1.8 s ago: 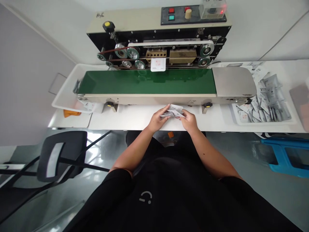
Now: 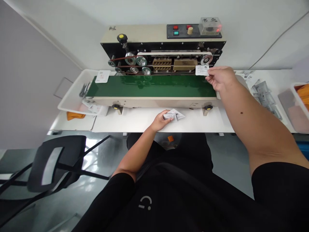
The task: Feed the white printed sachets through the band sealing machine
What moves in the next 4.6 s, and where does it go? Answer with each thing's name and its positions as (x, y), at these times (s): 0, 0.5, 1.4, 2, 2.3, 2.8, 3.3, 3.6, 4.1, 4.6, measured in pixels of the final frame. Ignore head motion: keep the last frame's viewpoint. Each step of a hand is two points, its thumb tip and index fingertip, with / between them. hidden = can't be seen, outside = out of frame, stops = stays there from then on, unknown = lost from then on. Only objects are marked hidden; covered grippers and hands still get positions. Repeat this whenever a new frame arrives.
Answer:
white printed sachet: (202, 70) (132, 75) (132, 75) (132, 75) (132, 75) hidden hidden hidden hidden hidden
white printed sachet: hidden hidden (178, 112) (178, 114) (181, 113) (223, 76) (208, 71) (197, 71) (178, 72) (178, 72)
right hand: (207, 71)/(208, 70) (193, 104)/(192, 103) (180, 118)/(181, 113) (182, 117)/(182, 115) (185, 116)/(186, 116) (225, 86)/(226, 82) (213, 78)/(213, 73) (202, 75)/(202, 72) (185, 116)/(185, 112) (181, 119)/(180, 120)

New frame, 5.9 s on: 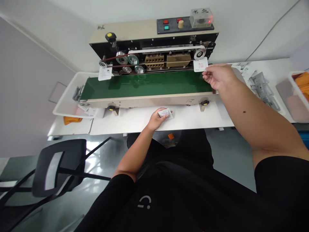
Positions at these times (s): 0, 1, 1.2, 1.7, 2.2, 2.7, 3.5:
white printed sachet: (200, 64) (159, 71) (159, 71) (159, 71) (159, 71) (159, 71) hidden
white printed sachet: hidden hidden hidden (187, 103) (191, 85) (195, 66) (159, 69)
right hand: (205, 71)/(207, 68) (172, 119)/(171, 118) (173, 118)/(172, 118) (194, 103)/(194, 103) unknown

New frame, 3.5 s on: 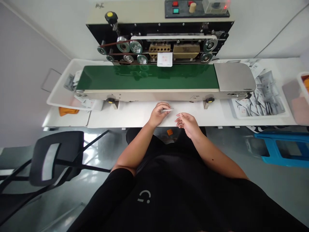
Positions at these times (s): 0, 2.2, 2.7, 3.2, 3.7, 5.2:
white printed sachet: (167, 110) (180, 58) (180, 58) (180, 58) (180, 58) hidden
stack of white printed sachets: hidden hidden hidden hidden outside (174, 111)

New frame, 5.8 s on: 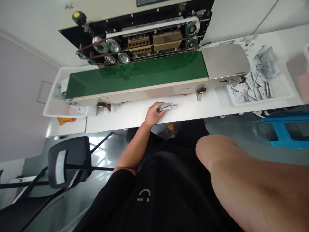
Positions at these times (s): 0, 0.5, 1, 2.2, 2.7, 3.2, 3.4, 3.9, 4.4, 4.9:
white printed sachet: hidden hidden hidden (186, 83) (211, 44) (206, 39) (194, 44) (167, 50) stops
white printed sachet: hidden hidden hidden hidden hidden hidden hidden hidden (177, 101) (185, 87)

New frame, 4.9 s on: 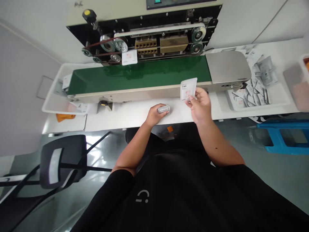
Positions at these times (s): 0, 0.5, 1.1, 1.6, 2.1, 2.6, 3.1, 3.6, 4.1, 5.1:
white printed sachet: (188, 89) (221, 42) (188, 50) (166, 53) (166, 53) (166, 53) (166, 53) (166, 53) (166, 53) hidden
white printed sachet: hidden hidden hidden hidden (173, 106) (173, 109) (182, 106) (218, 52) (205, 47) (161, 56)
right hand: (190, 93)/(192, 90) (226, 50)/(228, 46) (198, 54)/(200, 49) (167, 115)/(169, 113) (176, 109)/(176, 106) (178, 109)/(180, 112) (188, 110)/(192, 114) (224, 62)/(228, 61) (214, 57)/(215, 55) (169, 117)/(169, 117)

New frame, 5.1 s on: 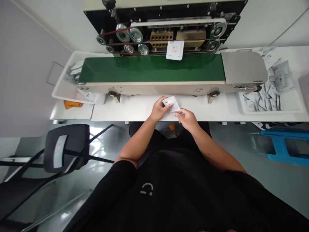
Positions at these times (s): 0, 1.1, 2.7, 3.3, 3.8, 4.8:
white printed sachet: (171, 104) (227, 47) (148, 47) (148, 47) (148, 47) hidden
stack of white printed sachets: hidden hidden hidden outside (178, 104) (174, 104)
left hand: (172, 105)/(169, 102) (172, 105)/(171, 104) (173, 105)/(172, 104) (173, 106)/(172, 105) (178, 113)/(176, 100) (178, 111)/(172, 105)
right hand: (176, 114)/(176, 114) (233, 56)/(235, 54) unknown

